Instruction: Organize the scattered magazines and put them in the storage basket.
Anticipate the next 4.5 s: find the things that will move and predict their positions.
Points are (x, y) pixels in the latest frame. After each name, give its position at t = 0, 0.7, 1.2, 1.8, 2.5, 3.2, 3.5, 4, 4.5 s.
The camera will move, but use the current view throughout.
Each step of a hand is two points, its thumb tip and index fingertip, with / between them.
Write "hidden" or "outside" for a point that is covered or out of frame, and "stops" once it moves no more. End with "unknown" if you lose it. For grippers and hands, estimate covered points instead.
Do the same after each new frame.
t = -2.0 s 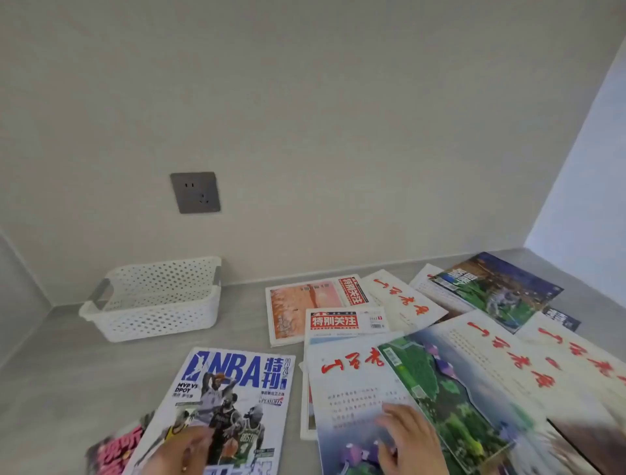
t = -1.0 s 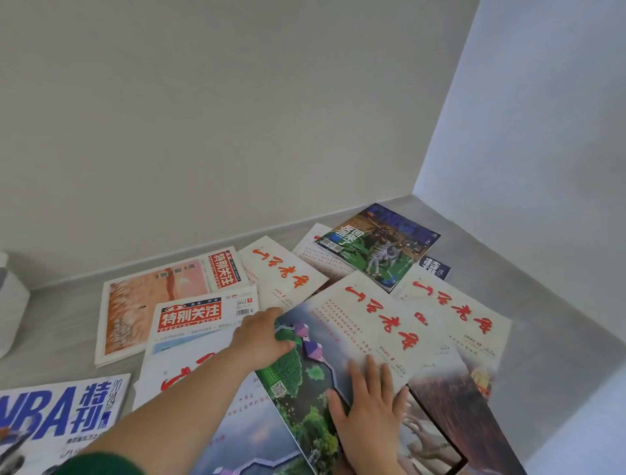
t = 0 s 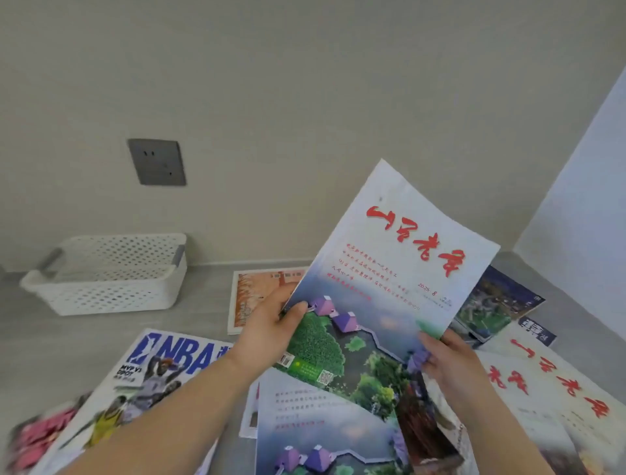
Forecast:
white magazine with red calligraphy and green landscape: (377, 292) (67, 184) (87, 210) (112, 208) (72, 291) stops
white magazine with red calligraphy and green landscape: (321, 423) (321, 423) (321, 423) (321, 423) (321, 423) (318, 419) (319, 422) (319, 427) (283, 396)
left hand: (303, 302)/(316, 286) (23, 217)/(34, 207) (43, 224)/(53, 218) (68, 217)/(68, 216) (145, 288)/(145, 291) (267, 407)/(259, 381) (277, 408)/(259, 387) (276, 412)/(264, 390) (207, 369)/(213, 358)
right hand: (415, 338)/(409, 338) (149, 217)/(137, 217) (156, 230)/(141, 232) (159, 229)/(159, 210) (258, 291)/(253, 284) (349, 392)/(371, 357) (356, 394)/(372, 357) (363, 384)/(354, 381) (321, 359)/(318, 351)

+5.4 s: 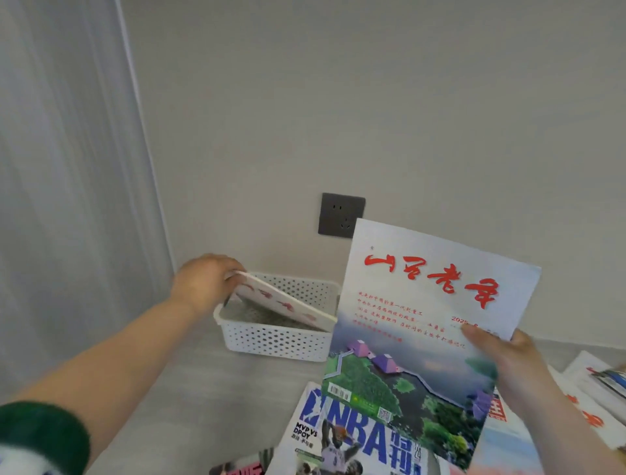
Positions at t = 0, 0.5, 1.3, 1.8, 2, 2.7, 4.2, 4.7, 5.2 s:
white magazine with red calligraphy and green landscape: (280, 304) (287, 257) hidden hidden hidden hidden (275, 287) hidden hidden
white magazine with red calligraphy and green landscape: (423, 338) (395, 285) (286, 250) (293, 259) (291, 261) (288, 260) (274, 300) (287, 270) (292, 262)
left hand: (240, 270)/(244, 267) (257, 205)/(253, 199) (247, 245)/(248, 242) (252, 254)/(244, 256) (249, 252)/(242, 257) (245, 257)/(228, 251) (243, 288)/(221, 266) (243, 258)/(239, 257) (247, 245)/(243, 244)
right hand: (457, 328)/(462, 321) (424, 271)/(421, 264) (310, 239)/(311, 233) (326, 261)/(329, 264) (329, 259)/(329, 264) (350, 265)/(358, 267) (315, 308)/(311, 306) (325, 267)/(326, 268) (333, 261)/(332, 260)

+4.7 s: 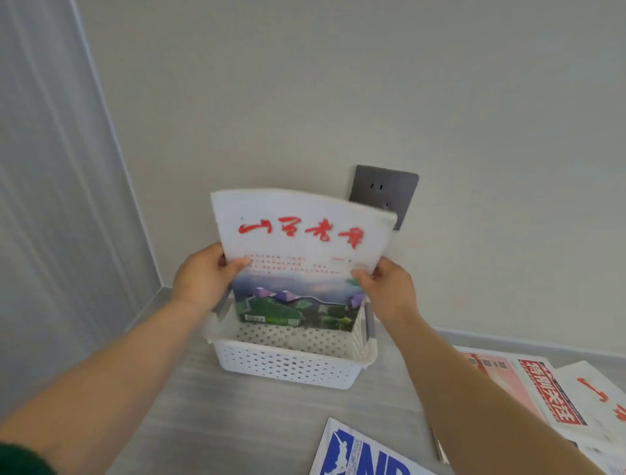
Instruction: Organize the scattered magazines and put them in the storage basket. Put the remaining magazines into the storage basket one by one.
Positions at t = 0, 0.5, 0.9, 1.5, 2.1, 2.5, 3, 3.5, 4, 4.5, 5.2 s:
white magazine with red calligraphy and green landscape: (300, 264) (306, 252) (308, 251) (302, 254) stops
black-bordered magazine with girl and reaching hands: hidden hidden hidden hidden outside outside outside hidden outside (343, 304) (297, 275)
left hand: (244, 253)/(238, 250) (249, 232)/(244, 230) (244, 244)/(239, 250) (251, 267)/(253, 263) outside outside outside outside outside (262, 278)/(281, 264) (245, 265)/(254, 260)
right hand: (356, 269)/(356, 268) (365, 258)/(362, 256) (366, 263)/(373, 258) (389, 277)/(392, 267) outside outside outside outside outside (385, 309)/(373, 287) (334, 293)/(325, 280)

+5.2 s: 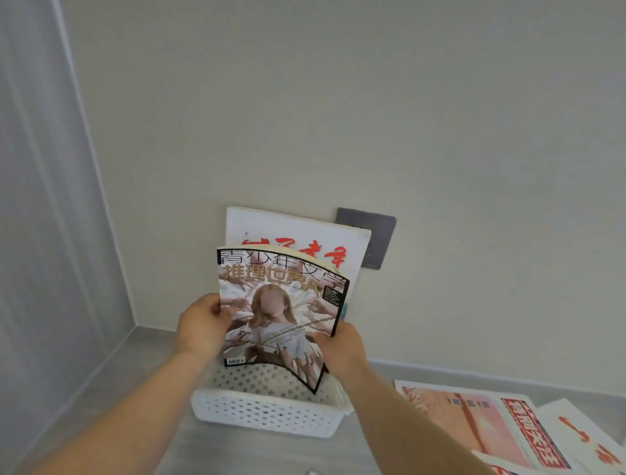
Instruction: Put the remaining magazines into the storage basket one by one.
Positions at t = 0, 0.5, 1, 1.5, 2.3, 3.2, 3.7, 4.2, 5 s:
black-bordered magazine with girl and reaching hands: (279, 315) (275, 298) (279, 303) (285, 326) (285, 326) (285, 326) (285, 326) hidden hidden
white and blue NBA magazine: outside outside outside outside outside (353, 389) (288, 270) (281, 301) (285, 294)
left hand: (226, 305)/(235, 299) (227, 283)/(237, 285) (239, 295)/(222, 284) outside outside (277, 394)/(304, 380) (222, 266)/(232, 251) (222, 294)/(220, 284) (237, 267)/(231, 257)
right hand: (316, 333)/(308, 319) (319, 331)/(310, 302) (348, 331)/(352, 309) outside outside (466, 459)/(478, 442) (357, 307)/(351, 294) (340, 321)/(335, 308) (330, 322)/(348, 293)

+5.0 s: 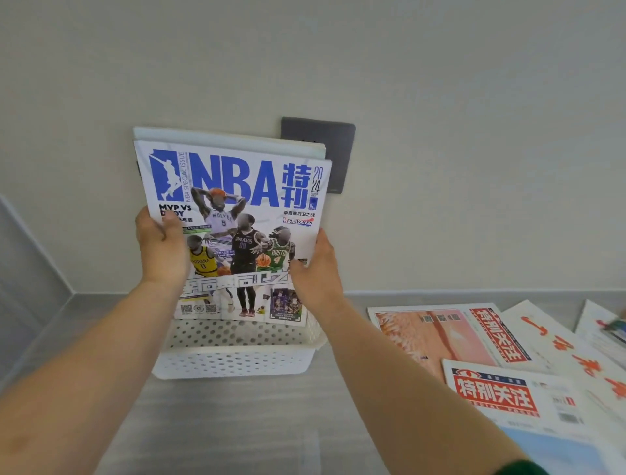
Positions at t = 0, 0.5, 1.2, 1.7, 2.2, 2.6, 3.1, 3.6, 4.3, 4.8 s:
white and blue NBA magazine: (238, 235) (234, 161) stops
Special Focus magazine with red and blue sunset cover: (528, 431) (528, 431) outside (532, 444) (313, 299) (230, 227) (236, 246) (231, 252) stops
left hand: (167, 208)/(161, 198) (320, 390)/(325, 367) outside outside (214, 338)/(219, 304) (148, 238)/(156, 227) (157, 252)/(156, 250) (130, 316)/(131, 307) outside outside
right hand: (291, 259)/(309, 225) (506, 421)/(522, 385) outside outside/(607, 454) (421, 364)/(415, 362) (294, 266)/(284, 256) (276, 270)/(281, 249) (283, 317)/(294, 271) outside outside

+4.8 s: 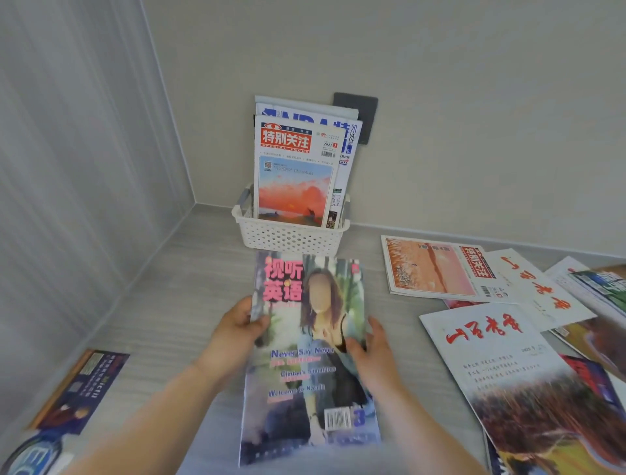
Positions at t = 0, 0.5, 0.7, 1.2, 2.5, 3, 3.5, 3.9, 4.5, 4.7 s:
English magazine with woman and pink title: (308, 353) (294, 187) (293, 136) (298, 181) (293, 174) (290, 171) (298, 173) stops
white magazine with red calligraphy and autumn forest: (518, 392) (518, 392) (518, 392) (518, 392) (518, 392) (518, 392) (490, 403) (486, 405) (452, 324) (423, 272)
left hand: (264, 319)/(278, 308) (243, 166)/(252, 148) (246, 128)/(251, 118) (262, 165)/(266, 164) (266, 165)/(258, 164) (262, 180)/(247, 167) (404, 351)/(408, 347) (490, 391)/(491, 383) (455, 303)/(454, 286) (405, 259)/(409, 245)
right hand: (345, 337)/(360, 314) (340, 214)/(334, 213) (339, 167)/(333, 171) (332, 196)/(325, 197) (347, 166)/(339, 172) (371, 200)/(370, 195) (514, 347)/(521, 334) (566, 373)/(569, 357) (554, 319)/(555, 303) (515, 277)/(521, 263)

